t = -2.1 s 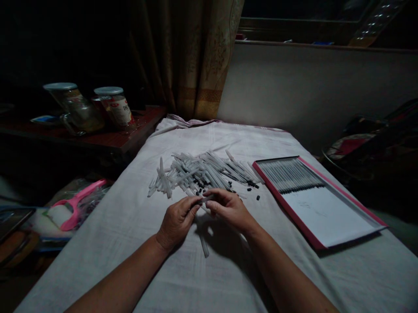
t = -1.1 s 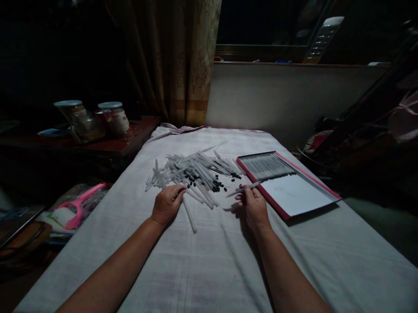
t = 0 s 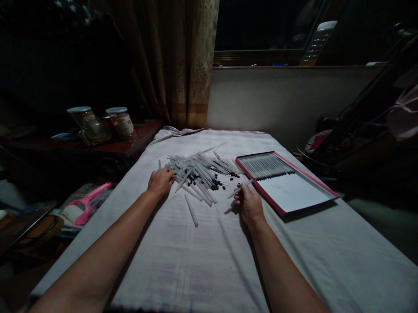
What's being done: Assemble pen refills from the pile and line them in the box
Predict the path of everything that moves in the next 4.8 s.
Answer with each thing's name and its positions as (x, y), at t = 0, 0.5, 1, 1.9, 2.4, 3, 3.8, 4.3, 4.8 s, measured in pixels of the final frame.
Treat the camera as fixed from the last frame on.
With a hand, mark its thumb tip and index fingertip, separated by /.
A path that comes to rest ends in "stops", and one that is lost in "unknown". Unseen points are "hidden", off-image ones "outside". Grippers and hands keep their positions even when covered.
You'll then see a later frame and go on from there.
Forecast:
translucent pen with black end plug: (240, 189) (238, 188) (221, 189) (214, 193) stops
left hand: (174, 179)/(176, 176) (181, 179)/(182, 179) (196, 202)/(198, 202) (200, 204)/(198, 202) (203, 206)/(202, 202) (199, 204)/(200, 200) (196, 199)/(197, 197) (198, 199)/(200, 198) (199, 197)/(198, 200)
right hand: (240, 181)/(238, 187) (237, 181)/(237, 187) (220, 186)/(223, 187) (211, 191)/(213, 194) (211, 188)/(212, 194) (208, 189)/(210, 191) (214, 183)/(214, 187) (212, 183)/(211, 188) (208, 189)/(206, 194)

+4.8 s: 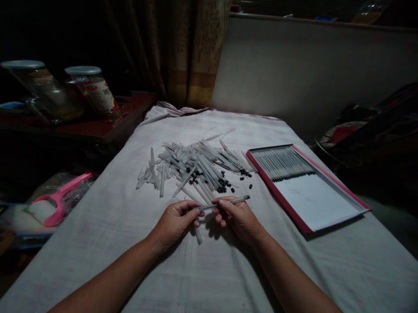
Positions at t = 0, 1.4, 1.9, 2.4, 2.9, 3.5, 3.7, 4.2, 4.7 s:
translucent pen with black end plug: (224, 203) (267, 164) (268, 162) (269, 163) (268, 165) (262, 162) hidden hidden hidden
left hand: (205, 210)/(202, 209) (191, 193)/(194, 191) (192, 193)/(195, 191) (193, 194)/(195, 192) (193, 194)/(196, 192) (192, 193)/(195, 191) (191, 193)/(194, 191) (166, 176)/(163, 187) (177, 197)/(188, 189)
right hand: (217, 200)/(213, 203) (260, 162)/(260, 162) (268, 159)/(267, 155) (272, 161)/(266, 157) (271, 168)/(266, 164) (261, 160)/(259, 158) (262, 161)/(260, 159) (206, 176)/(202, 176) (215, 192)/(211, 192)

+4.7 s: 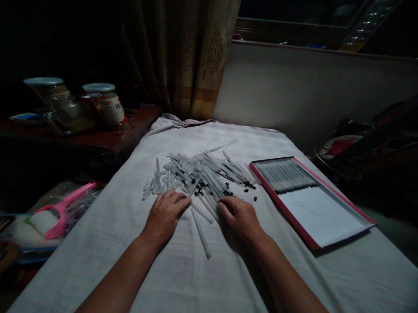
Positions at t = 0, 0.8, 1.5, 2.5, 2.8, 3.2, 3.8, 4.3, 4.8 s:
translucent pen barrel: (192, 190) (188, 191) (193, 193) (195, 198) (193, 197) (198, 201) stops
thin black ink refill: hidden hidden (238, 178) (229, 188) (221, 188) hidden hidden hidden hidden
small black end plug: hidden hidden hidden hidden hidden hidden (228, 194) (217, 197) (220, 197)
right hand: (221, 203)/(217, 204) (243, 185)/(242, 185) (244, 185)/(241, 185) (253, 172)/(249, 177) (244, 177)/(239, 180) (241, 194)/(233, 189) (230, 195)/(224, 195) (221, 201)/(214, 199) (223, 197)/(218, 195)

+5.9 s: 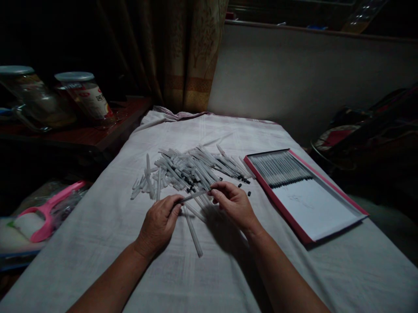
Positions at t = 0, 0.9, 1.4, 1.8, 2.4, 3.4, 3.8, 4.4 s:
translucent pen barrel: (191, 197) (191, 199) (193, 199) (194, 202) (194, 202) (197, 207) (198, 207) (201, 206)
left hand: (179, 206)/(183, 200) (181, 207)/(185, 201) (181, 207)/(185, 200) (182, 208)/(186, 202) (181, 207)/(185, 202) (187, 213)/(193, 206) stops
right hand: (211, 190)/(208, 189) (210, 196)/(206, 197) (211, 199)/(207, 201) (210, 199)/(213, 209) (210, 200)/(206, 202) (215, 206)/(213, 213) (217, 208)/(214, 211) (217, 207)/(214, 207)

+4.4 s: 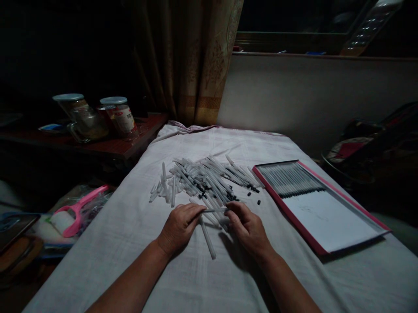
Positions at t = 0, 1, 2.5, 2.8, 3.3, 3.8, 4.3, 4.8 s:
translucent pen barrel: (213, 210) (233, 206) (240, 206) (236, 205) (227, 209) (221, 216) (214, 220) (261, 188)
translucent pen cap: hidden hidden (177, 190) (176, 191) (199, 206) (200, 214) (197, 217) hidden
left hand: (202, 215)/(207, 209) (173, 187)/(170, 175) (171, 194)/(169, 187) (179, 193)/(175, 191) (204, 211)/(201, 206) (205, 220)/(203, 215) (202, 220)/(201, 219) (205, 212)/(200, 199)
right hand: (229, 211)/(225, 211) (252, 207)/(245, 209) (256, 207)/(253, 206) (254, 209)/(252, 207) (249, 212)/(244, 209) (241, 219)/(237, 215) (228, 223)/(221, 223) (266, 194)/(259, 194)

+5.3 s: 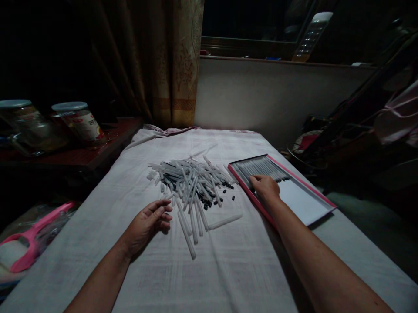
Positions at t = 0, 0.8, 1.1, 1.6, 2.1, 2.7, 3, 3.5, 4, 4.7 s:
translucent pen barrel: (225, 222) (225, 222) (225, 222) (220, 218) (197, 224) (177, 205) (175, 204) (168, 197) (164, 200) (162, 212)
thin black ink refill: hidden hidden hidden hidden hidden hidden hidden (218, 179) (193, 190) (177, 202)
left hand: (168, 208)/(169, 203) (168, 210)/(171, 204) (173, 217)/(175, 213) (209, 240)/(210, 233) (191, 231)/(196, 214) (165, 217)/(171, 210) (165, 217)/(170, 209) (163, 214)/(166, 200) (156, 213)/(160, 208) (159, 216)/(161, 210)
right hand: (251, 177)/(250, 179) (254, 176)/(252, 175) (226, 211)/(223, 210) (227, 215)/(226, 215) (207, 226)/(201, 223) (201, 200)/(199, 200) (201, 193)/(203, 197) (238, 171)/(237, 173) (216, 177)/(215, 179) (195, 192)/(193, 191)

